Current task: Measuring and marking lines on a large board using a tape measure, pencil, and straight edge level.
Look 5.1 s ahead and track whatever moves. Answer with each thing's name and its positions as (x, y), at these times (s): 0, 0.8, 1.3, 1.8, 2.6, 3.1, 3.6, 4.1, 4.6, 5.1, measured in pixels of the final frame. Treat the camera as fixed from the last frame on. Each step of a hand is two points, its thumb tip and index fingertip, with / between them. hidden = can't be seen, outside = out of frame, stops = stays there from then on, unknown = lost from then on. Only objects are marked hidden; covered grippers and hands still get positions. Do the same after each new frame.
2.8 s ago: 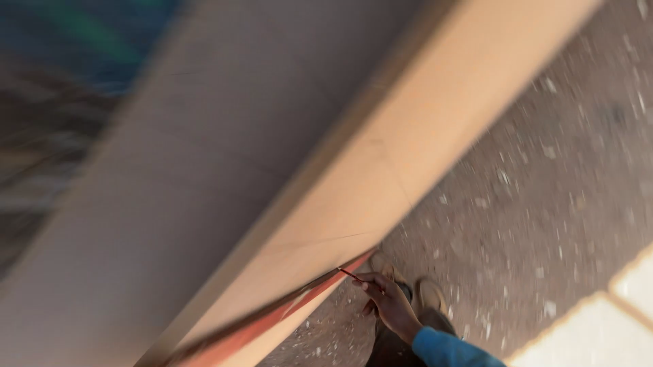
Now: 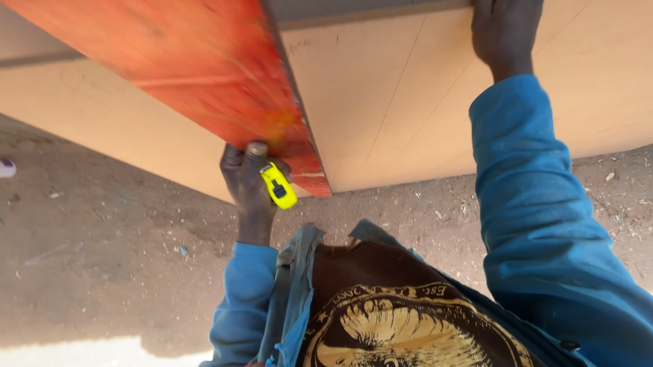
long red wooden straight edge: (219, 87) (289, 25) (290, 30) (297, 26) (264, 79) (253, 92) (258, 95) (261, 101) (260, 102) (268, 100)
yellow tape measure: (279, 186) (274, 122) (272, 123) (279, 123) (290, 166) (289, 171) (290, 170) (289, 168) (295, 169) (300, 168)
red pencil: hidden outside (477, 1) (421, 160) (325, 182) (324, 180) (325, 184) stops
left hand: (262, 143)/(259, 134) (294, 67)/(273, 50) (289, 68)/(273, 54) (295, 72)/(273, 66) (304, 125)/(279, 104) (298, 130)/(283, 100) (301, 130)/(281, 103) (298, 127)/(279, 102) (302, 126)/(285, 101) (304, 122)/(296, 107)
right hand: outside outside/(463, 3) (476, 10)/(466, 4) (444, 141)/(435, 148) (347, 165)/(323, 175) (345, 161)/(320, 172) (347, 161)/(323, 173) (347, 161)/(324, 172) (345, 162)/(319, 172) (346, 160)/(327, 175)

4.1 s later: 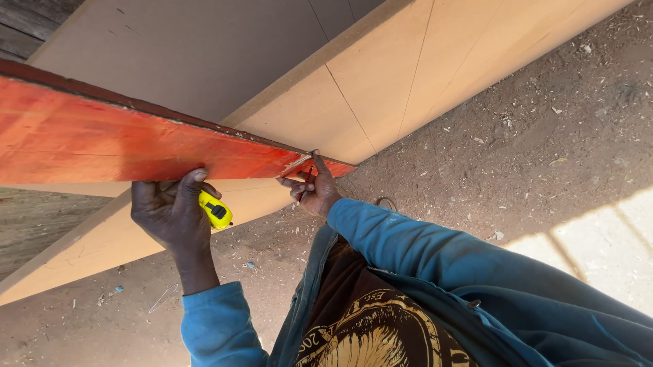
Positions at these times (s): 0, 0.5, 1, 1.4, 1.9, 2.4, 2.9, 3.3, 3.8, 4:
long red wooden straight edge: (179, 148) (178, 149) (178, 147) (176, 142) (181, 152) (179, 145) (182, 143) (163, 139) (159, 136) (155, 134)
red pencil: (305, 185) (306, 184) (306, 185) (304, 188) (303, 190) (307, 188) (306, 185) (339, 185) (331, 161) (309, 151)
left hand: (204, 166)/(167, 154) (202, 166)/(167, 153) (196, 164)/(173, 157) (199, 166)/(177, 163) (196, 169)/(172, 168) (198, 164)/(175, 163) (198, 165)/(174, 161) stops
right hand: (315, 152)/(299, 172) (315, 152)/(298, 172) (313, 152)/(301, 174) (313, 153)/(305, 179) (311, 152)/(296, 174) (313, 154)/(301, 176) (313, 153)/(301, 177) (346, 161)/(328, 165) (341, 156)/(327, 153) (331, 153)/(315, 144)

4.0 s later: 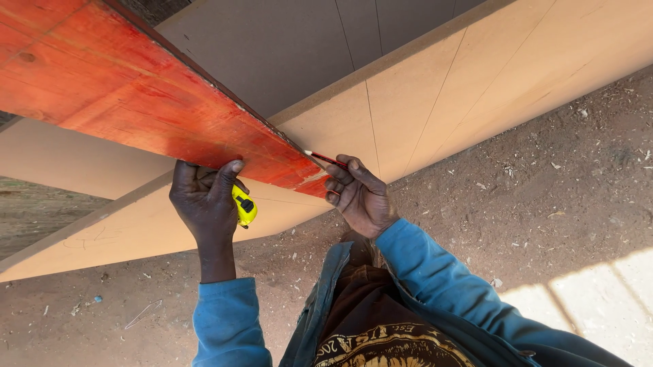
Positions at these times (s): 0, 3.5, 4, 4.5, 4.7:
long red wooden straight edge: (204, 124) hidden hidden (249, 153) (182, 102)
yellow tape measure: (244, 206) hidden hidden (228, 175) (246, 189)
red pencil: (333, 162) (362, 201) (362, 203) (347, 176) (336, 167)
right hand: (353, 167)/(339, 156) (364, 201)/(361, 201) (364, 203)/(360, 205) (354, 179)/(348, 178) (341, 171)/(332, 163)

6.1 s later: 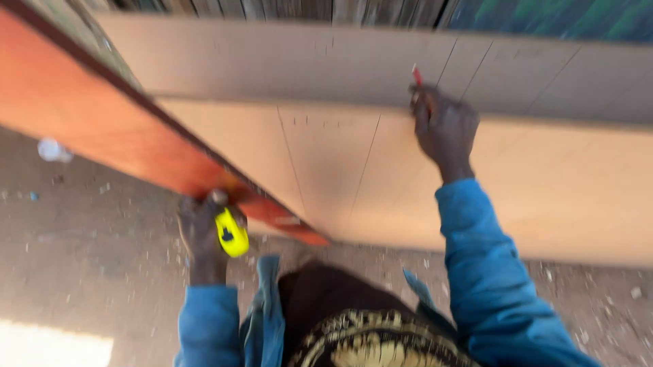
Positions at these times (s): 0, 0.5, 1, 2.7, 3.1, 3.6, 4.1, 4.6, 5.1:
long red wooden straight edge: (179, 163) (198, 121) (248, 74) (260, 149) (265, 139) (259, 107) (242, 121) (240, 120) (240, 107)
yellow tape measure: (232, 233) (219, 182) (223, 143) (224, 164) (226, 160) (229, 171) (223, 180) stops
red pencil: (419, 84) (420, 72) (415, 65) hidden (443, 168) (284, 231) (289, 213) stops
left hand: (225, 196)/(222, 191) (199, 140)/(201, 136) (242, 100)/(239, 94) (249, 131)/(235, 124) (253, 125)/(243, 105) (252, 137)/(241, 113) (247, 148)/(235, 124) (246, 149)/(237, 128) (246, 153)/(237, 135)
right hand: (421, 97)/(411, 88) (417, 72)/(411, 72) (416, 70)/(407, 69) unknown

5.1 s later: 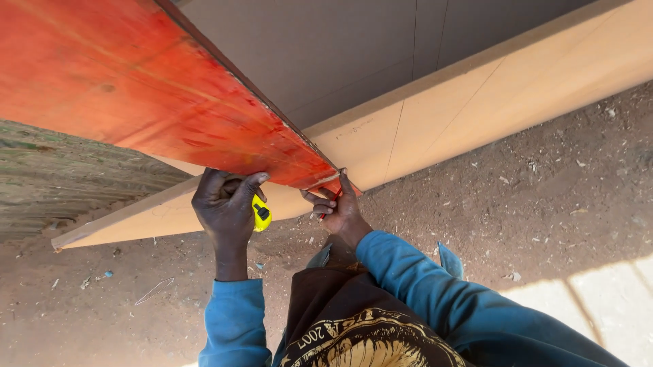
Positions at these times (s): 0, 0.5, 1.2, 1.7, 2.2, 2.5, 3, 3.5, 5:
long red wooden straight edge: (230, 127) (230, 139) (239, 144) (239, 144) (246, 139) (237, 144) (239, 150) (241, 146) (233, 143)
red pencil: (331, 204) (333, 203) (335, 202) (334, 202) (335, 203) (333, 206) (334, 207) (334, 206) (345, 169)
right hand: (344, 165)/(320, 185) (346, 167)/(320, 185) (346, 169)/(323, 184) (344, 169)/(323, 185) (346, 167)/(323, 185) (347, 169)/(323, 187) (347, 171)/(320, 188) (344, 173)/(319, 189) (362, 178)/(348, 160)

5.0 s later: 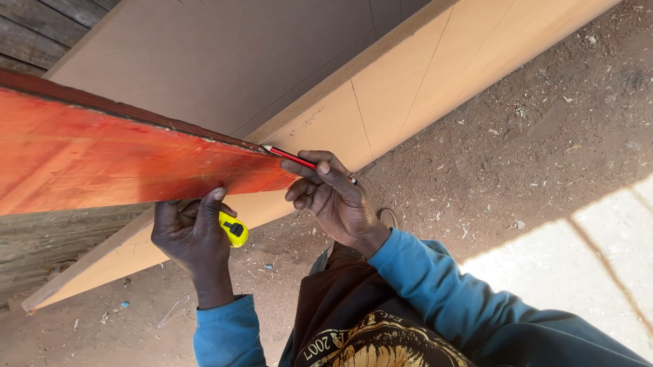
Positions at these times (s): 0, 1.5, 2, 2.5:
long red wooden straight edge: (173, 161) hidden hidden (192, 162)
yellow tape measure: (234, 229) hidden hidden (240, 203)
red pencil: (303, 162) (361, 179) (360, 182) (344, 155)
right hand: (324, 169)/(305, 153) (362, 179)/(359, 179) (363, 179)/(359, 181) (344, 153)/(336, 151)

